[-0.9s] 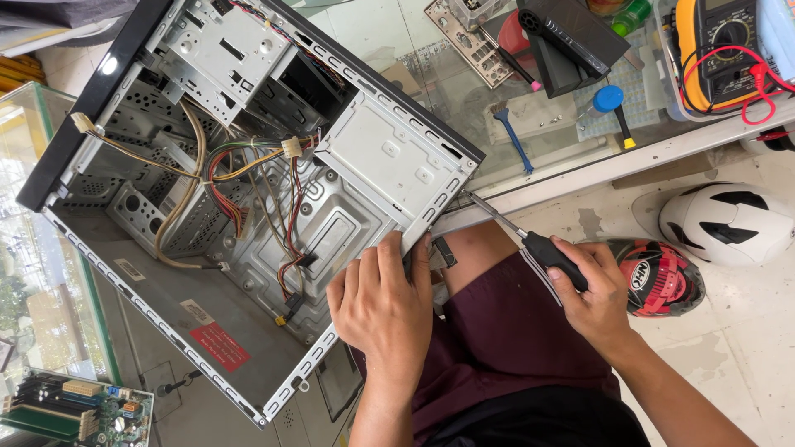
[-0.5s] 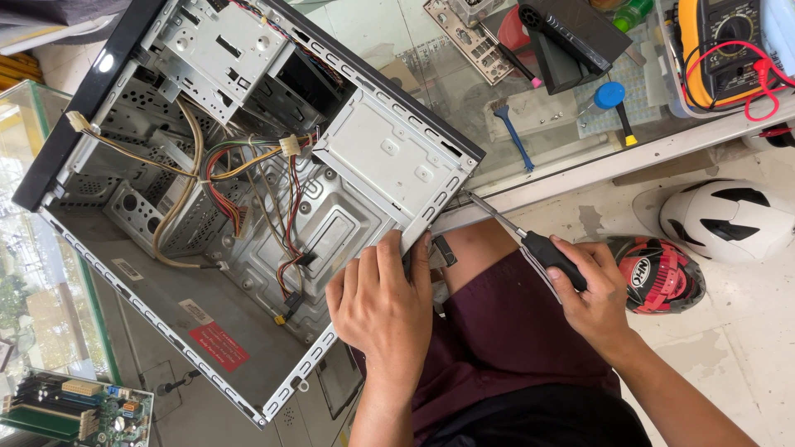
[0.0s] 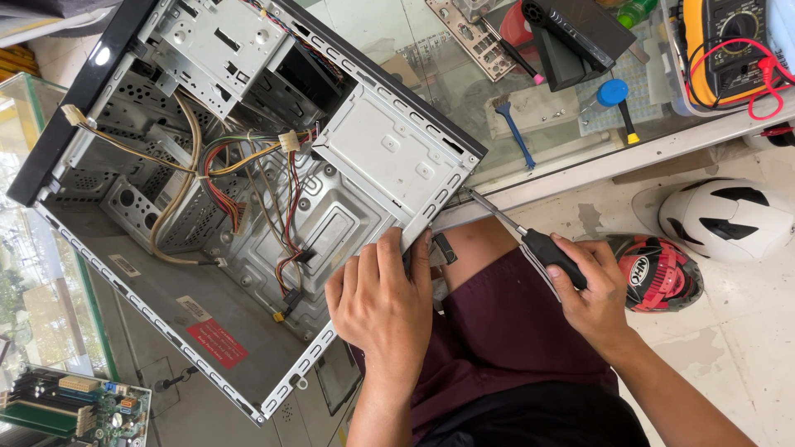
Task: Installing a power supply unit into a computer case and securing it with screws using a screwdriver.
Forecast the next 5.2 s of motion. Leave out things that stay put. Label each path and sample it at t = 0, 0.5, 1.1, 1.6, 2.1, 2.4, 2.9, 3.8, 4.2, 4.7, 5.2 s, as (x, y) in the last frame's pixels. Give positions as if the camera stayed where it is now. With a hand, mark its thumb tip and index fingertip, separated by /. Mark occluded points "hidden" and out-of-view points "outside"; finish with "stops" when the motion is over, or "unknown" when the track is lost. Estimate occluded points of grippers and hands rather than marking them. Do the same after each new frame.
black-handled screwdriver: (535, 243) (535, 242) (537, 239) (541, 235) (551, 240) (618, 256) (646, 263) (605, 292) (593, 295) (581, 292) (529, 292)
small metal screw: hidden hidden hidden hidden hidden hidden hidden (485, 241) (485, 244) (481, 245) (449, 241)
left hand: (425, 229)/(395, 238) (425, 230)/(395, 237) (425, 229)/(395, 238) (426, 226)/(395, 236) (437, 238)/(378, 228) (571, 177)/(576, 155) (549, 119)/(551, 115) (483, 248)/(477, 239) (486, 250)/(473, 244) (483, 250)/(474, 246) (445, 247)/(434, 238)
right hand: (554, 265)/(560, 237) (553, 265)/(560, 237) (555, 261)/(563, 233) (563, 248)/(557, 227) (577, 248)/(559, 238) (648, 271)/(634, 255) (676, 281)/(662, 265) (629, 311)/(627, 284) (620, 315)/(626, 289) (606, 312)/(614, 290) (547, 313)/(556, 290)

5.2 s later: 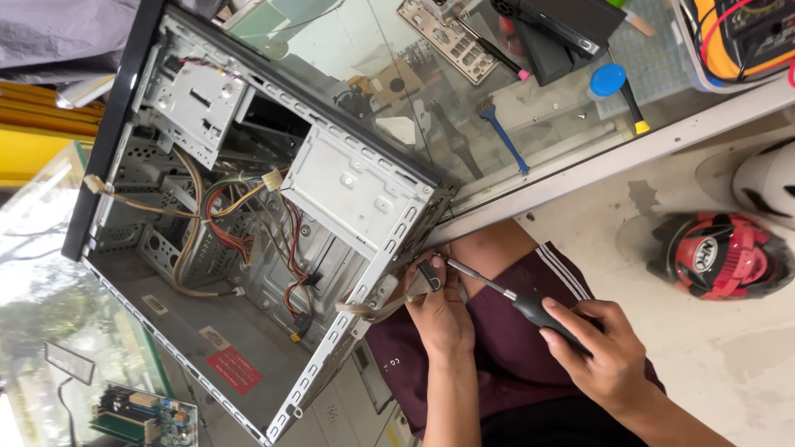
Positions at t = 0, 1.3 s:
black-handled screwdriver: (527, 305) (507, 303)
small metal screw: (441, 256) (424, 256)
right hand: (548, 327)/(554, 303) (524, 327)/(534, 301)

